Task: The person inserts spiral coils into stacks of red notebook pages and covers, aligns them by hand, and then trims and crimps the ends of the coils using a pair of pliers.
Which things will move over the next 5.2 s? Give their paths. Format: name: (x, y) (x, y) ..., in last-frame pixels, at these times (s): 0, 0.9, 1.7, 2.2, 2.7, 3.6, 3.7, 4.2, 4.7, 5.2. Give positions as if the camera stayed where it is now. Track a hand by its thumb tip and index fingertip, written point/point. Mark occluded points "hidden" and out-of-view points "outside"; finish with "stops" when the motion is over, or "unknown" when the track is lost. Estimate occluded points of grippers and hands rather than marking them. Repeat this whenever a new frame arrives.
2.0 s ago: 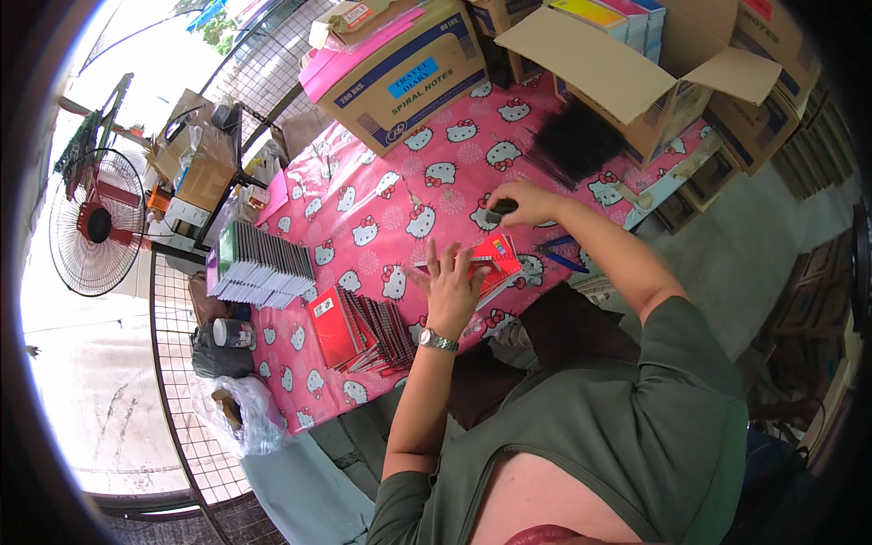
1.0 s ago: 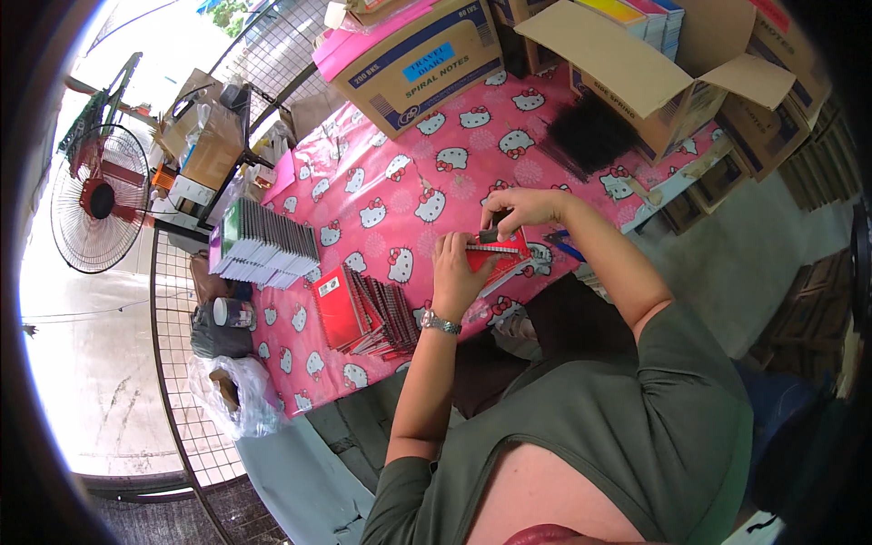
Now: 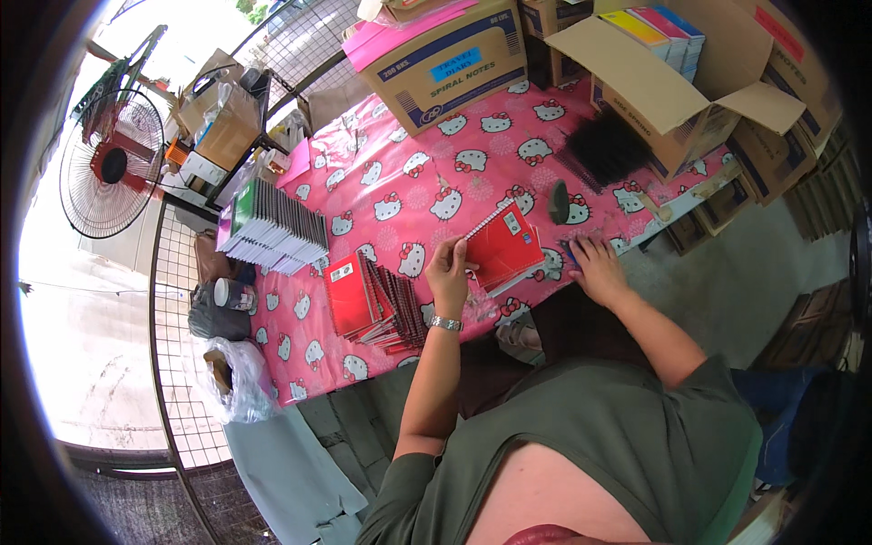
blue-handled pliers: (571, 253) (526, 287) (613, 244) stops
red notebook: (499, 245) (482, 230) (343, 290) stops
black spiral coil: hidden hidden (577, 156) (548, 214) (540, 227) hidden hidden hidden (515, 228) (512, 229)
left hand: (465, 246)/(462, 241) (454, 253)/(451, 240) (520, 274)/(517, 257) (496, 271)/(500, 262) (499, 272)/(498, 263) (496, 266)/(494, 251) (497, 266)/(494, 250) (490, 236)/(490, 225) (501, 240)/(495, 233) (502, 237)/(499, 230)
right hand: (574, 275)/(573, 241) (509, 284)/(500, 257) (576, 174)/(575, 166) (551, 215)/(537, 205) (544, 232)/(536, 223) (524, 270)/(518, 244) (525, 267)/(518, 242) (504, 253)/(510, 218) (531, 226)/(519, 221) (524, 232)/(516, 223)

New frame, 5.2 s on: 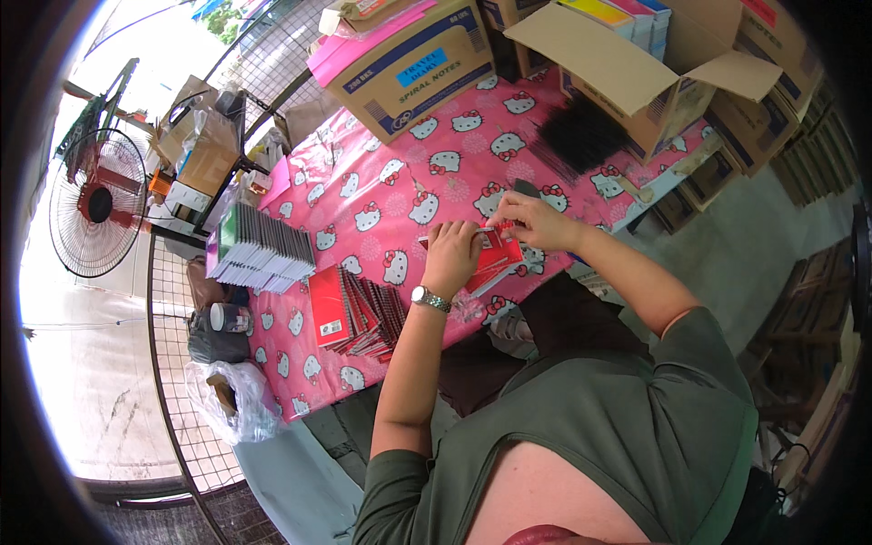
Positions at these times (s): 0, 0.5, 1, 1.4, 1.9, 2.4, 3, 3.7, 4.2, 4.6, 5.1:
dark green rubber pad: (525, 189) (525, 189) (525, 189) (525, 189) (525, 189) (525, 189) (518, 207) (487, 226) (483, 214) (473, 218) (511, 184)
black spiral coil: (488, 229) (491, 236) (489, 236) (487, 235) (485, 236) (484, 239) (466, 240) (489, 243) (494, 237) (486, 240) (478, 217)
left hand: (480, 238)/(476, 231) (487, 246)/(486, 228) (490, 243)/(483, 232) (486, 243)/(479, 231) (489, 242)/(481, 233) (482, 246)/(481, 229) (481, 249)/(474, 237) (487, 253)/(475, 235) (468, 245)/(459, 233) (471, 248)/(460, 235) (459, 235)/(451, 231)
right hand: (500, 230)/(491, 223) (503, 241)/(498, 224) (505, 237)/(498, 230) (504, 234)/(492, 226) (504, 234)/(493, 225) (498, 237)/(493, 225) (517, 215)/(516, 200) (500, 236)/(485, 231) (491, 223)/(470, 223) (487, 220)/(465, 221) (498, 193)/(503, 176)

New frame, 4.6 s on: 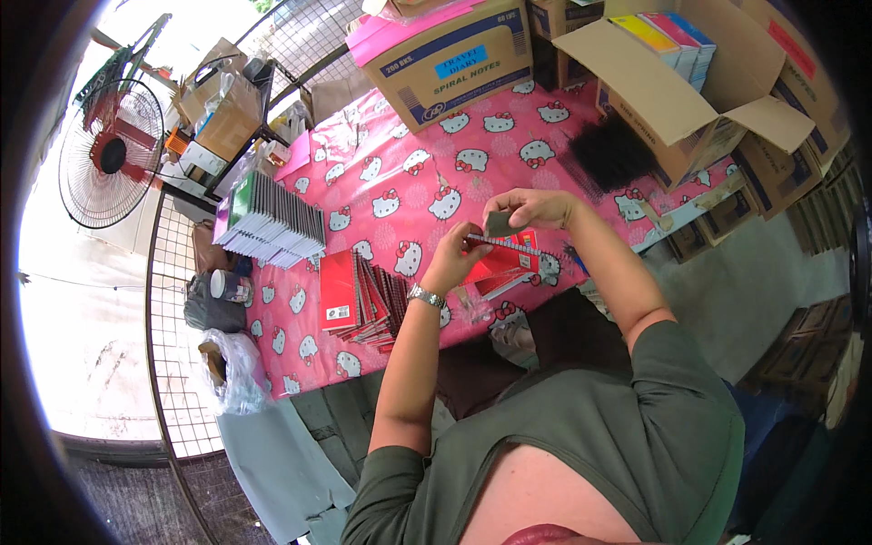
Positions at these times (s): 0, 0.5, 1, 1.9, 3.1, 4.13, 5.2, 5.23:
dark green rubber pad: (501, 222) (537, 192) (568, 226) stops
blue-handled pliers: (576, 258) (576, 258) (542, 272) (601, 233) (609, 244) stops
red notebook: (499, 255) (502, 238) (495, 235) (332, 289) stops
red notebook: (499, 274) (499, 274) (499, 274) (499, 274) (503, 258) stops
black spiral coil: (504, 244) (499, 220) (487, 220) (355, 284) stops
left hand: (489, 250)/(480, 235) (479, 236)/(472, 230) (466, 245)/(464, 242) (316, 314)/(307, 310) (493, 264)/(498, 254) (493, 263)/(496, 247) (492, 241)/(495, 225) (493, 241)/(495, 225)
right hand: (512, 226)/(488, 223) (523, 199)/(529, 183) (530, 271)/(531, 248) (599, 233)/(604, 225) (534, 244)/(524, 234) (520, 255)/(513, 246) (525, 231)/(520, 214) (520, 236)/(516, 219)

